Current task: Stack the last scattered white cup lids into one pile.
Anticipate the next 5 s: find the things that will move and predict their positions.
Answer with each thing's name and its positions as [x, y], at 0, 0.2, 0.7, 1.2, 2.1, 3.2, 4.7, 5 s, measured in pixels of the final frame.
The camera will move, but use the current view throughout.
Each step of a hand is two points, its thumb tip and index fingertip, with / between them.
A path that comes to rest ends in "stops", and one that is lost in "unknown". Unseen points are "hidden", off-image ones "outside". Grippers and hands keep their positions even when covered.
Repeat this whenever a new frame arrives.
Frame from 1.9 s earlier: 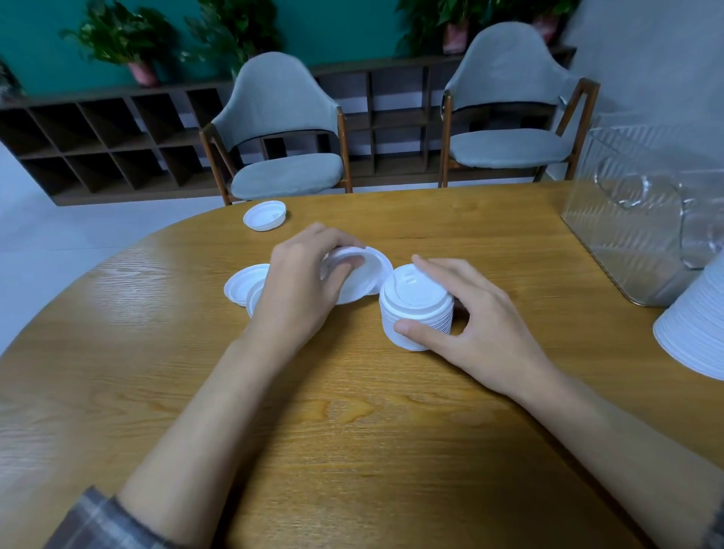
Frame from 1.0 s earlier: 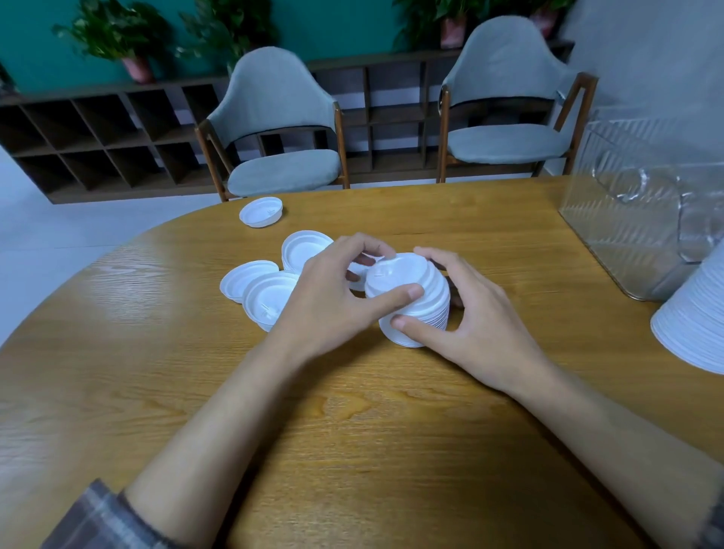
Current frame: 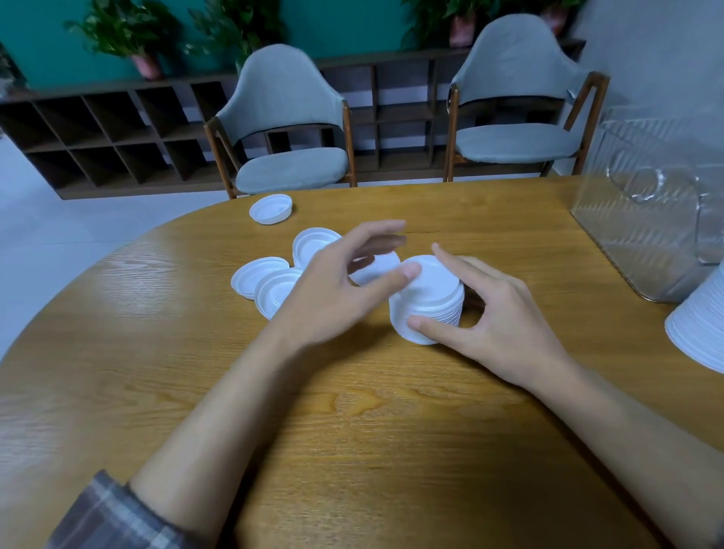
white cup lid: [377, 267] [375, 263] [373, 254] [384, 234] [429, 275] [430, 276] hidden hidden
white cup lid: [317, 246] [317, 246] [317, 246] [317, 246] [317, 246] [359, 257] [430, 270] [428, 274]
left hand: [411, 270]/[405, 229] [370, 283]/[376, 261] [363, 268]/[362, 259] [372, 251]/[372, 202] [444, 292]/[405, 270] [365, 277]/[360, 258] [407, 263]/[408, 253] [414, 268]/[411, 262]
right hand: [413, 326]/[432, 247] [418, 320]/[440, 241] [417, 317]/[438, 241] [416, 310]/[442, 233] [413, 322]/[431, 242] [412, 319]/[430, 241] [413, 312]/[434, 229] [411, 320]/[425, 244]

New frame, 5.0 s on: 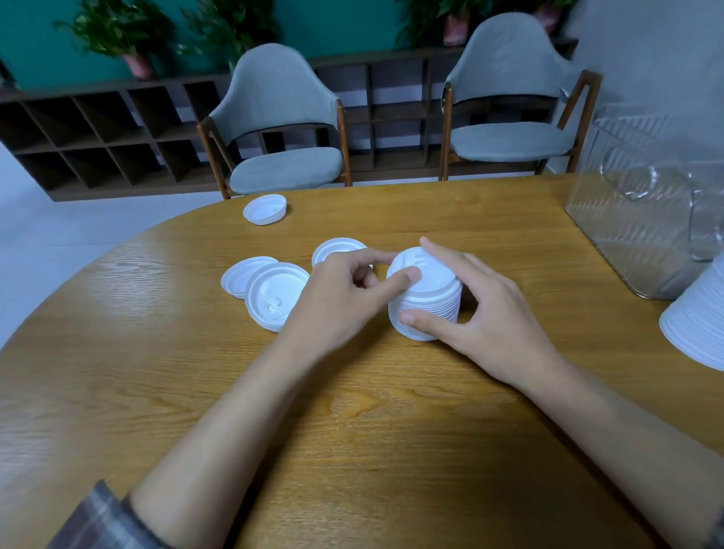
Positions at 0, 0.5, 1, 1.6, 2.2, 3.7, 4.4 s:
white cup lid: [338, 251] [341, 256] [359, 247] [410, 251] [425, 266] [439, 270] [439, 270]
white cup lid: hidden hidden [360, 265] [360, 265] [360, 265] [362, 245] [412, 253]
left hand: [410, 267]/[407, 261] [347, 278]/[356, 265] [363, 263]/[359, 244] [395, 247]/[394, 226] [425, 280]/[405, 236] [358, 255]/[362, 230] [399, 250]/[395, 241]
right hand: [407, 320]/[420, 243] [411, 311]/[426, 239] [413, 309]/[429, 239] [412, 302]/[437, 224] [409, 310]/[433, 226] [414, 302]/[428, 237] [412, 300]/[433, 228]

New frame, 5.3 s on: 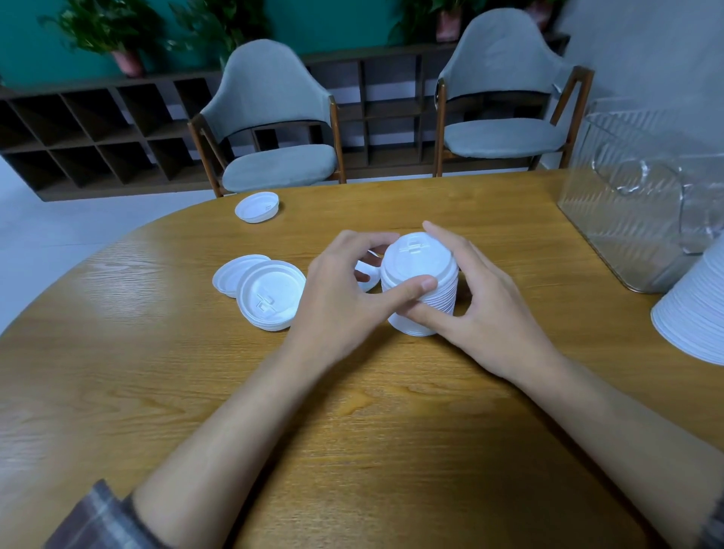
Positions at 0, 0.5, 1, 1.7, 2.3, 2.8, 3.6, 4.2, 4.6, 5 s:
white cup lid: [365, 274] [365, 274] [365, 274] [356, 271] [359, 250] [377, 232] [409, 258] [412, 264] stops
left hand: [430, 278]/[405, 241] [429, 274]/[402, 240] [432, 278]/[405, 237] [361, 275]/[362, 253] [362, 270]/[364, 233] [358, 246]/[352, 189] [407, 280]/[394, 231] [424, 283]/[401, 238] [395, 268]/[387, 238] [308, 315]/[300, 286]
right hand: [403, 305]/[424, 224] [405, 305]/[429, 223] [407, 306]/[429, 224] [402, 307]/[424, 234] [401, 305]/[425, 233] [404, 295]/[428, 222] [404, 299]/[425, 218] [400, 310]/[421, 229] [397, 313]/[419, 237] [396, 318]/[417, 239]

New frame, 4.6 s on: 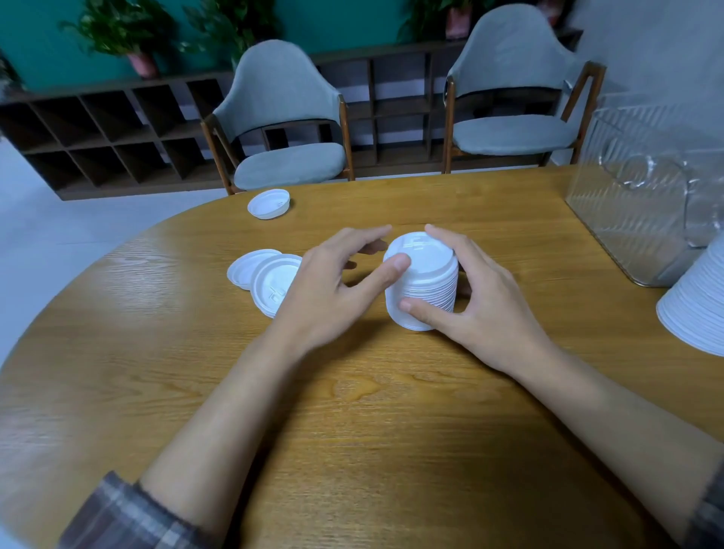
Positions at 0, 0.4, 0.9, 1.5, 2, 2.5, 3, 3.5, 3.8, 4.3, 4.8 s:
white cup lid: [277, 283] [292, 291] [346, 262] [358, 218] [400, 259] [410, 256] [410, 260] [428, 256] stops
white cup lid: hidden hidden hidden [324, 249] [324, 249] [324, 249] [324, 249] [324, 249] [342, 257] [348, 257] [350, 219]
left hand: [402, 260]/[394, 232] [318, 307]/[311, 278] [341, 292]/[356, 271] [329, 235]/[329, 216] [372, 244]/[381, 245] [395, 283]/[394, 224] [401, 278]/[374, 212] [384, 267]/[381, 225] [353, 285]/[351, 264] [353, 282]/[350, 262] [330, 235]/[322, 204]

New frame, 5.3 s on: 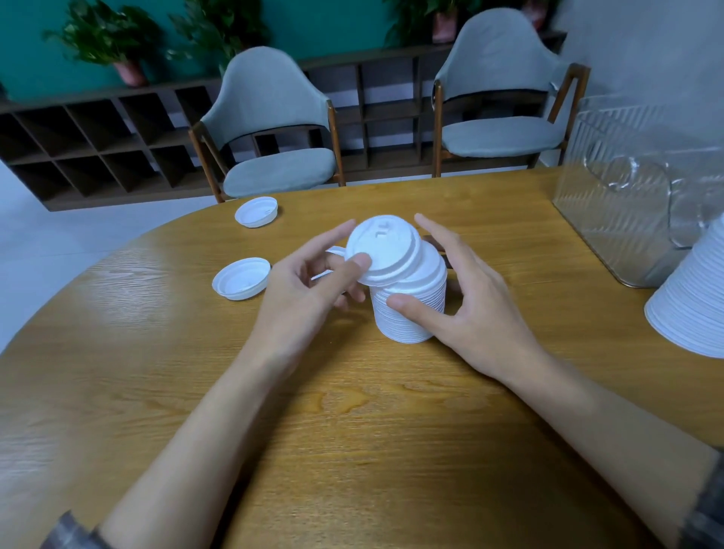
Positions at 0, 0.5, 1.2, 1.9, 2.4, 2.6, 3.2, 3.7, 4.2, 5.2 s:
white cup lid: [384, 248] [403, 261] [398, 263] [408, 261] [408, 261] [408, 261] [408, 261] hidden hidden hidden
white cup lid: [331, 260] [331, 260] [331, 260] [330, 269] [336, 265] [334, 244] [381, 248] [393, 253] [399, 254] [410, 256]
white cup lid: hidden hidden hidden hidden hidden [317, 264] [317, 264] [317, 264] [317, 264] [332, 274]
left hand: [362, 259]/[357, 226] [394, 270]/[380, 249] [402, 278]/[385, 247] [342, 287]/[337, 270] [340, 286]/[341, 263] [329, 257]/[329, 236] [362, 254]/[364, 235] [384, 283]/[378, 232] [412, 279]/[386, 238] [340, 300]/[348, 280]
right hand: [393, 300]/[416, 216] [394, 307]/[411, 223] [391, 306]/[406, 223] [394, 307]/[404, 241] [397, 306]/[407, 238] [398, 302]/[408, 236] [394, 299]/[412, 224] [396, 300]/[413, 226] [394, 301]/[409, 222] [397, 300]/[413, 235]

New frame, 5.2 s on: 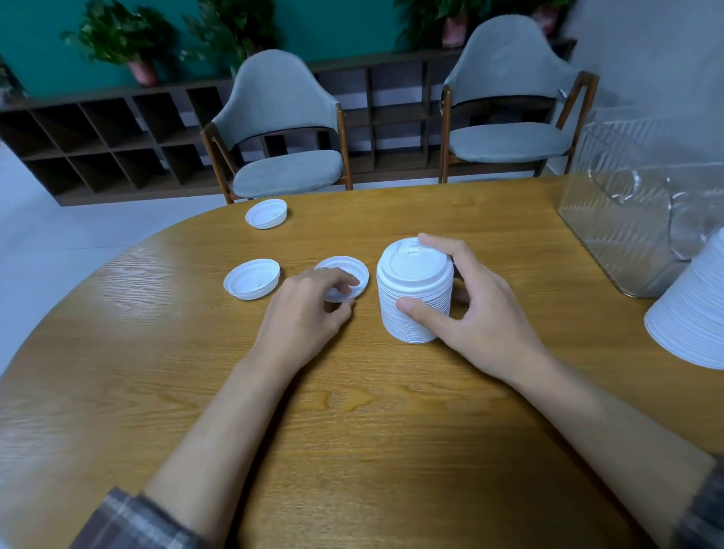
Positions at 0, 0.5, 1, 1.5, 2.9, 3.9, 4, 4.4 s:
white cup lid: [342, 277] [351, 256] [373, 237] [398, 261] [399, 270] stops
white cup lid: [251, 278] [251, 278] [251, 278] [251, 278] [251, 278] [251, 278] [255, 276] [309, 266]
left hand: [347, 302]/[355, 283] [348, 272]/[348, 247] [353, 256]/[346, 215] [383, 270]/[380, 236] [400, 288]/[386, 246] [278, 289]/[284, 257] [272, 289]/[287, 267] [319, 280]/[320, 253]
right hand: [403, 304]/[420, 242] [405, 300]/[420, 241] [410, 290]/[426, 229] [405, 296]/[418, 230] [398, 311]/[408, 235] [396, 316]/[405, 245] stops

